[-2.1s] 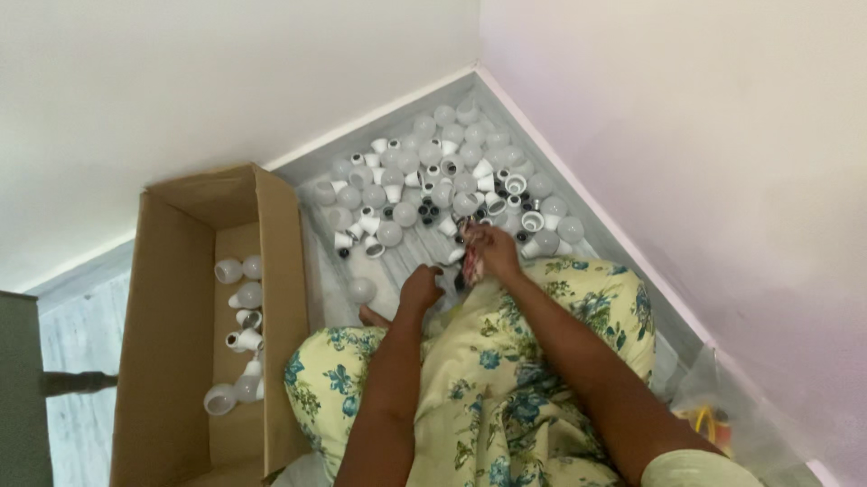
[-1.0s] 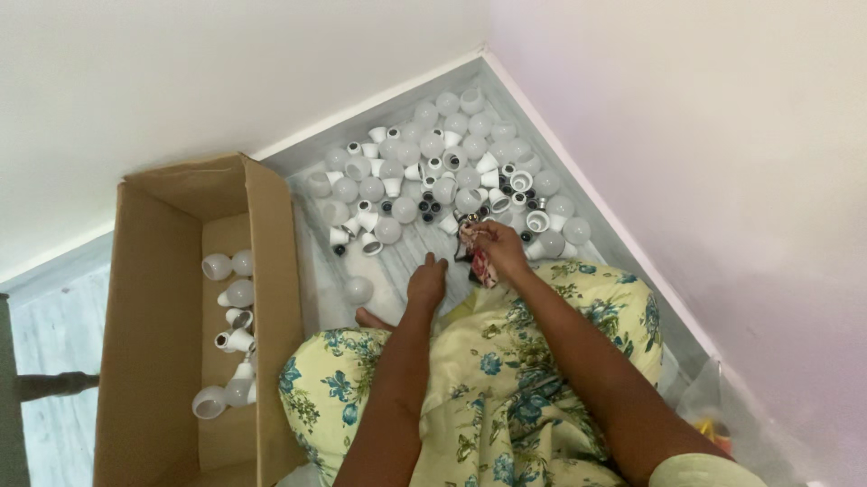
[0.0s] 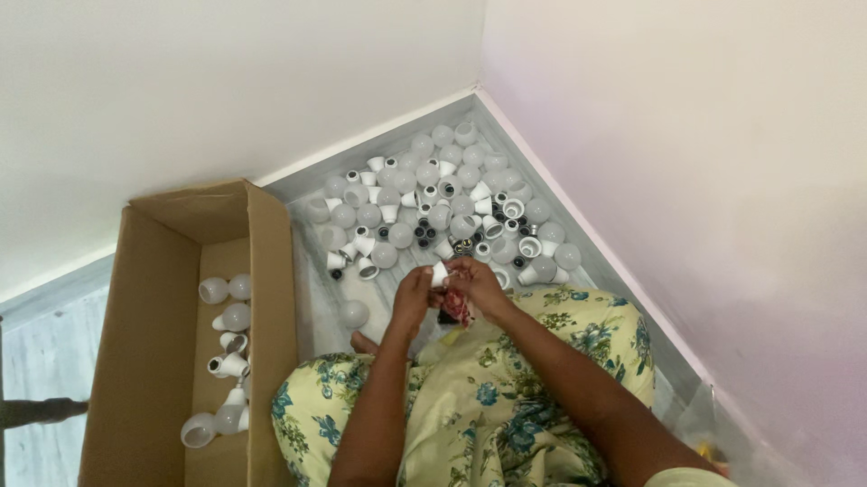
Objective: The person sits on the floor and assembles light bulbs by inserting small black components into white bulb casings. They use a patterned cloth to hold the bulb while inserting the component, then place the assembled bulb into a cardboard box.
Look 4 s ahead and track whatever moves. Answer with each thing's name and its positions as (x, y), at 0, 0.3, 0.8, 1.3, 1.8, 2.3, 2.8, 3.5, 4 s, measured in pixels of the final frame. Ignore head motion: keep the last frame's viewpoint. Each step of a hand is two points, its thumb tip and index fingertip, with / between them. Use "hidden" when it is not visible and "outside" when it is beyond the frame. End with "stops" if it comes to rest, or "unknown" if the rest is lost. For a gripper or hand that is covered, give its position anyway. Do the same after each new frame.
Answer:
red patterned cloth: (455, 304) (460, 311) (470, 314) (471, 315) (464, 308) (462, 308) (464, 306) (467, 308) (460, 310)
white bulb casing: (439, 275) (440, 273) (447, 284) (453, 294) (448, 285) (446, 280) (446, 278) (447, 279) (445, 287)
left hand: (430, 271)/(436, 272) (440, 273)/(442, 272) (451, 290)/(445, 281) (451, 299)/(448, 278) (448, 293)/(444, 277) (445, 286)/(442, 269) (447, 288)/(443, 269) (450, 287)/(445, 270) (440, 280)/(443, 277)

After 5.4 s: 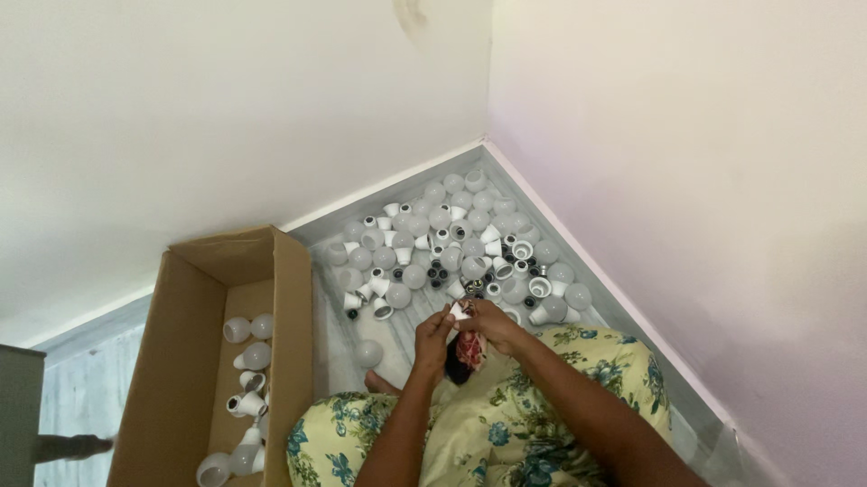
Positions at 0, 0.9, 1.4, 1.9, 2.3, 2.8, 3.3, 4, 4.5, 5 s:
red patterned cloth: (467, 350) (467, 346) (463, 351) (468, 344) (469, 347) (465, 329) (466, 339) (467, 331) (466, 341) (467, 344)

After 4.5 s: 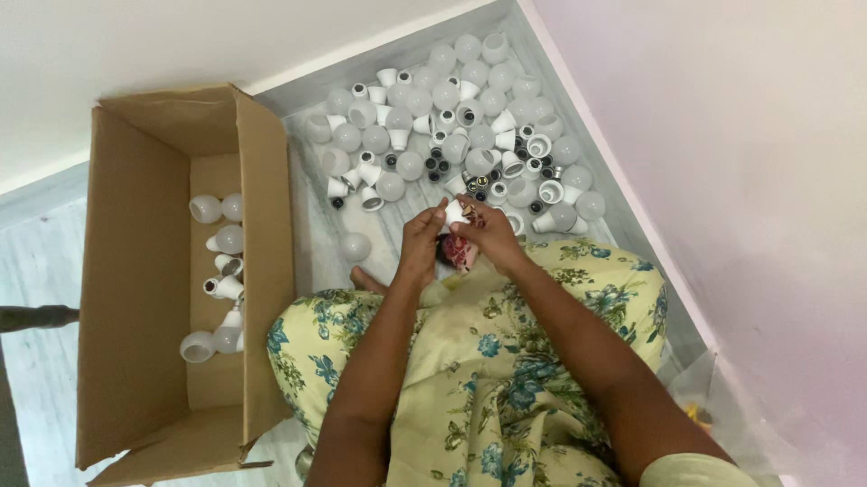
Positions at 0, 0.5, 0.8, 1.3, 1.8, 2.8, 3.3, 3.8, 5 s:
red patterned cloth: (459, 249) (460, 252) (462, 252) (461, 254) (466, 218) (469, 228) (478, 199) (469, 221) (471, 248)
white bulb casing: (455, 214) (461, 211) (456, 214) (460, 215) (453, 222) (447, 207) (448, 215) (448, 215) (237, 203)
left hand: (441, 212)/(452, 209) (447, 214)/(455, 212) (447, 214)/(455, 211) (448, 215)/(456, 214) (447, 214)/(457, 212) (442, 211)/(447, 207) (443, 213)/(450, 213) (442, 213)/(448, 211) (253, 211)/(257, 204)
right hand: (454, 228)/(457, 196) (456, 229)/(461, 198) (455, 230)/(461, 196) (457, 232)/(462, 200) (456, 237)/(459, 200) (471, 218)/(472, 208) (469, 223)/(465, 216) stops

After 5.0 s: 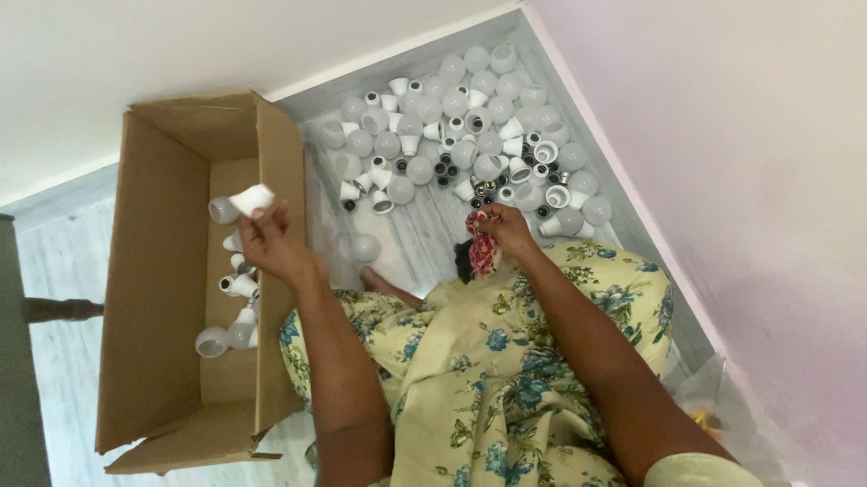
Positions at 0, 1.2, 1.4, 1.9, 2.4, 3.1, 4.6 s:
red patterned cloth: (480, 249) (468, 256) (464, 241) (452, 230) (468, 257) (483, 257) (474, 254)
white bulb casing: (252, 202) (236, 268) stops
white bulb casing: (382, 203) (392, 205) (419, 210) (441, 226) (459, 216) (473, 225) (469, 220)
left hand: (267, 209)/(270, 203) (399, 210)/(387, 205) (412, 212)/(410, 212) (440, 229)/(438, 216) (460, 218)/(459, 225) (468, 219)/(469, 221) (467, 218)/(465, 217)
right hand: (477, 225)/(474, 216) (466, 242)/(459, 221) (464, 233)/(456, 213) (457, 243)/(453, 234) (470, 222)/(468, 208) (477, 215)/(480, 191) (474, 213)/(471, 195)

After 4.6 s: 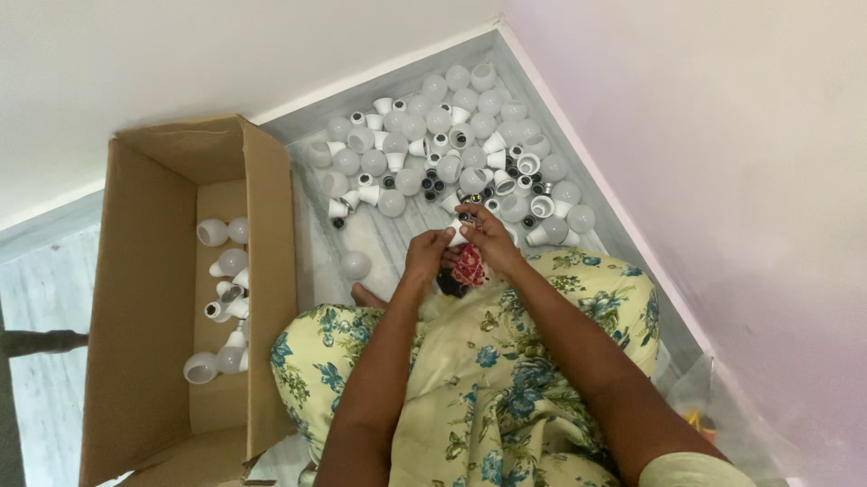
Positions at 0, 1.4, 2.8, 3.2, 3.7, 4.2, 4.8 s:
red patterned cloth: (465, 266) (463, 263) (454, 267) (457, 267) (459, 269) (457, 265) (451, 235)
right hand: (463, 227)/(459, 210) (459, 241)/(455, 210) (453, 235)/(453, 217) (452, 238)/(452, 218) (453, 240)/(452, 218) stops

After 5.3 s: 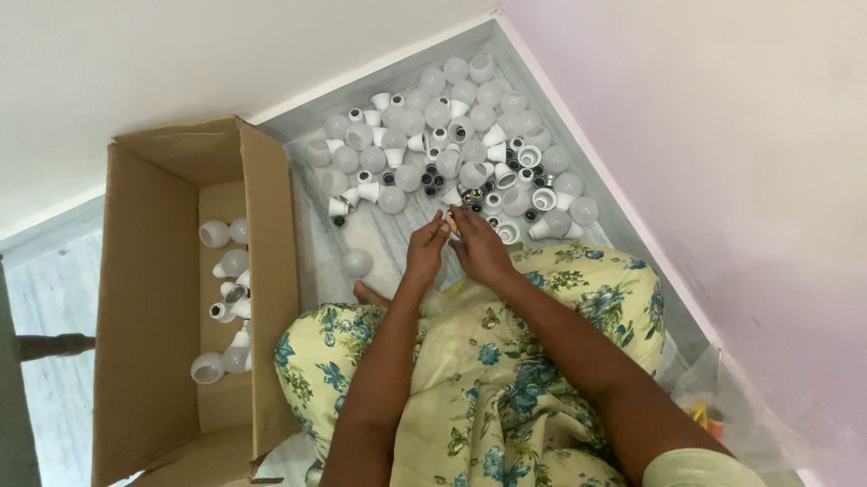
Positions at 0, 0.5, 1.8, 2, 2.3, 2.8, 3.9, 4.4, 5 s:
red patterned cloth: (455, 230) (462, 261) (459, 248) (462, 267) (466, 261) (463, 261) (463, 266) (463, 268) (468, 261)
left hand: (447, 227)/(456, 226) (447, 226)/(456, 226) (447, 222)/(456, 221) (449, 223)/(457, 219) (446, 222)/(453, 217) (445, 221)/(456, 223) (446, 219)/(457, 224) (446, 219)/(457, 224) (440, 214)/(446, 206)
right hand: (454, 241)/(455, 210) (452, 236)/(455, 209) (451, 242)/(454, 209) (452, 237)/(452, 215) (451, 240)/(452, 210) (449, 240)/(450, 209) (448, 239)/(451, 209) (449, 244)/(450, 212) (457, 229)/(450, 229)

